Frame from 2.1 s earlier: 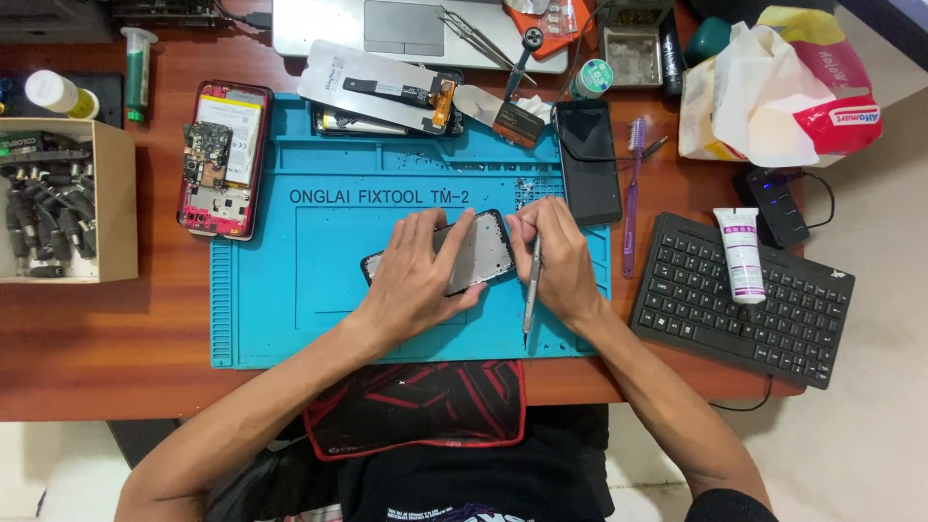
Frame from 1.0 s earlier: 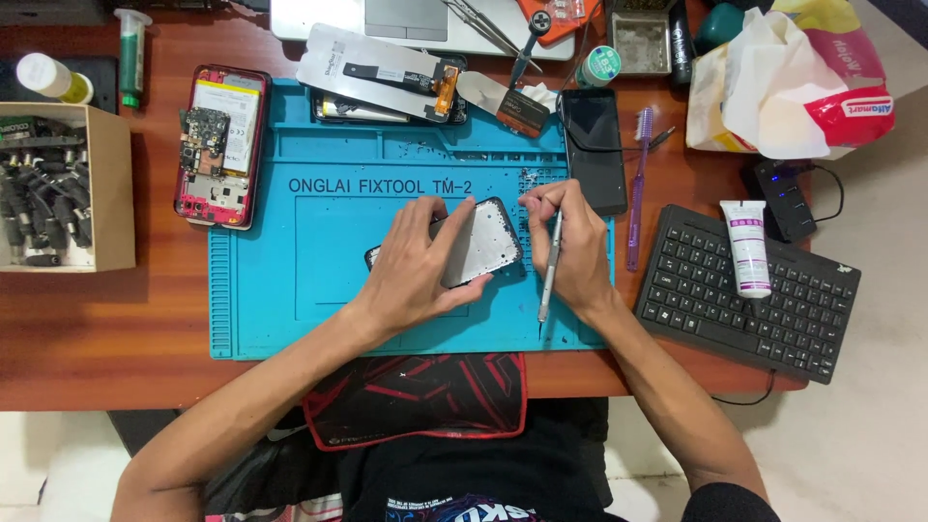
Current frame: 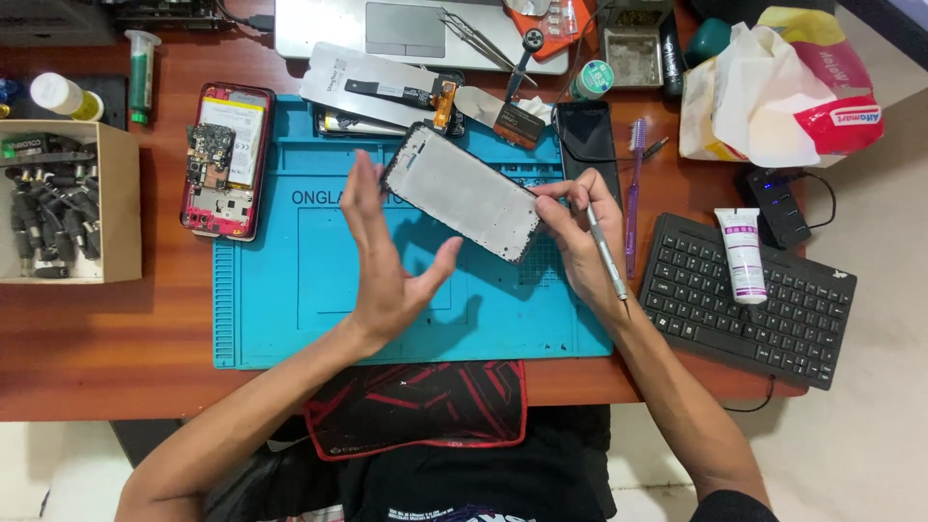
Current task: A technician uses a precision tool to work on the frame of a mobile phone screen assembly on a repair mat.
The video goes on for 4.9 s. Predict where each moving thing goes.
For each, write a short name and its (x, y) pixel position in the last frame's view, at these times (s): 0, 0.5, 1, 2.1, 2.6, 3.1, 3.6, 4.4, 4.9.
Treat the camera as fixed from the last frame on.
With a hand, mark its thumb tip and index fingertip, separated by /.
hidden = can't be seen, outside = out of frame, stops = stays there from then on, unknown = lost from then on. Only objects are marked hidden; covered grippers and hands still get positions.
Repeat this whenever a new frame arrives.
gray phone screen frame: (463, 191) (428, 212) (404, 215) (405, 208) stops
silver precision knife: (608, 257) (555, 275) (569, 288) (546, 286) (545, 292) (546, 291) (546, 291) (539, 296) (530, 307)
left hand: (446, 230)/(347, 154) (440, 219)/(403, 164) (430, 217)/(420, 202) (428, 225)/(385, 172) stops
right hand: (541, 200)/(574, 209) (486, 235)/(525, 242) (531, 220)/(528, 219) (496, 256)/(502, 257) (497, 259)/(505, 261) (498, 257)/(507, 258) (497, 258)/(503, 259) (489, 258)/(494, 258) (487, 267)/(492, 268)

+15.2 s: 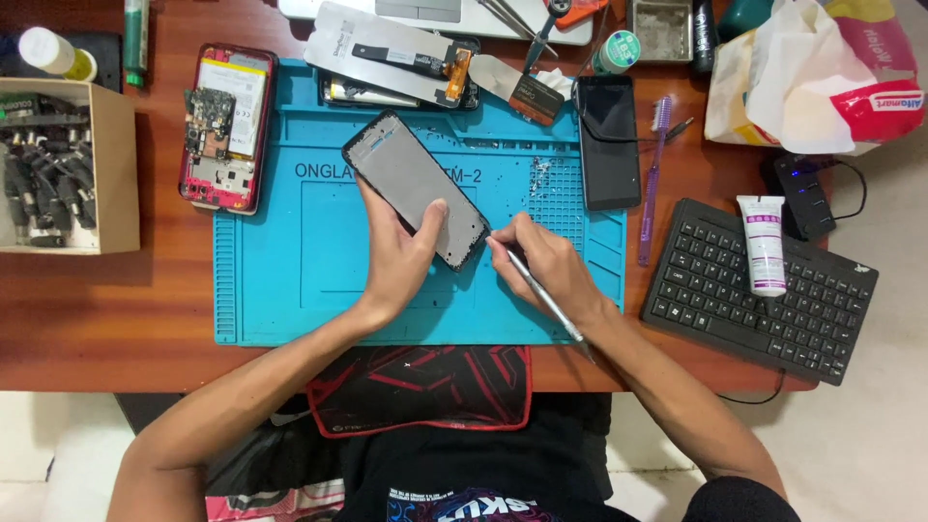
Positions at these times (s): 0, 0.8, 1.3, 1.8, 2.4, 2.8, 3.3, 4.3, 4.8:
silver precision knife: (541, 293) (551, 277) (545, 283) (553, 287) (548, 285) (553, 284) (554, 291) (543, 280) (537, 280)
right hand: (494, 243)/(503, 241) (507, 233)/(511, 237) (499, 245)/(503, 242) (500, 247)/(504, 245) (498, 247)/(507, 254) (494, 246)/(504, 253) (497, 252)/(512, 260) (494, 240)/(503, 249) (491, 245)/(505, 254)

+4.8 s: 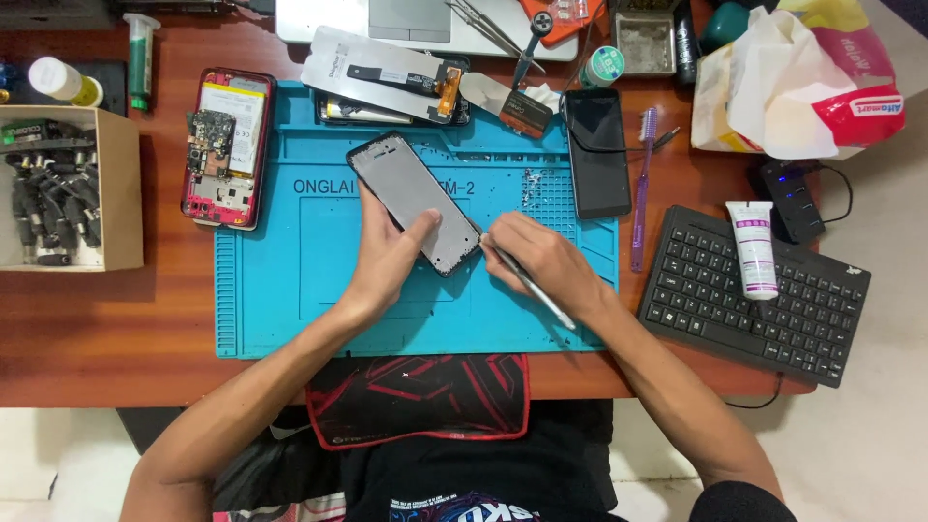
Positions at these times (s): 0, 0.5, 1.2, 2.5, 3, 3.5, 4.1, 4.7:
silver precision knife: (532, 286) (545, 295) (538, 302) (540, 304) (526, 290) (533, 290) (535, 298) (530, 304)

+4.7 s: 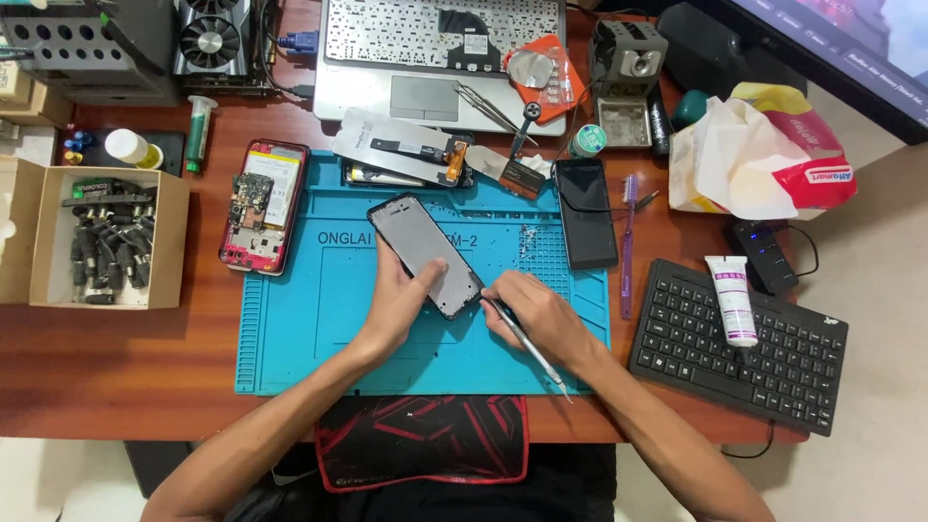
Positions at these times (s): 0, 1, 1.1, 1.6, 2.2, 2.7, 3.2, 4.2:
right hand: (484, 303)/(486, 302) (485, 302)/(487, 303) (486, 303)/(489, 304) (493, 305)/(494, 307) (480, 294)/(485, 297) stops

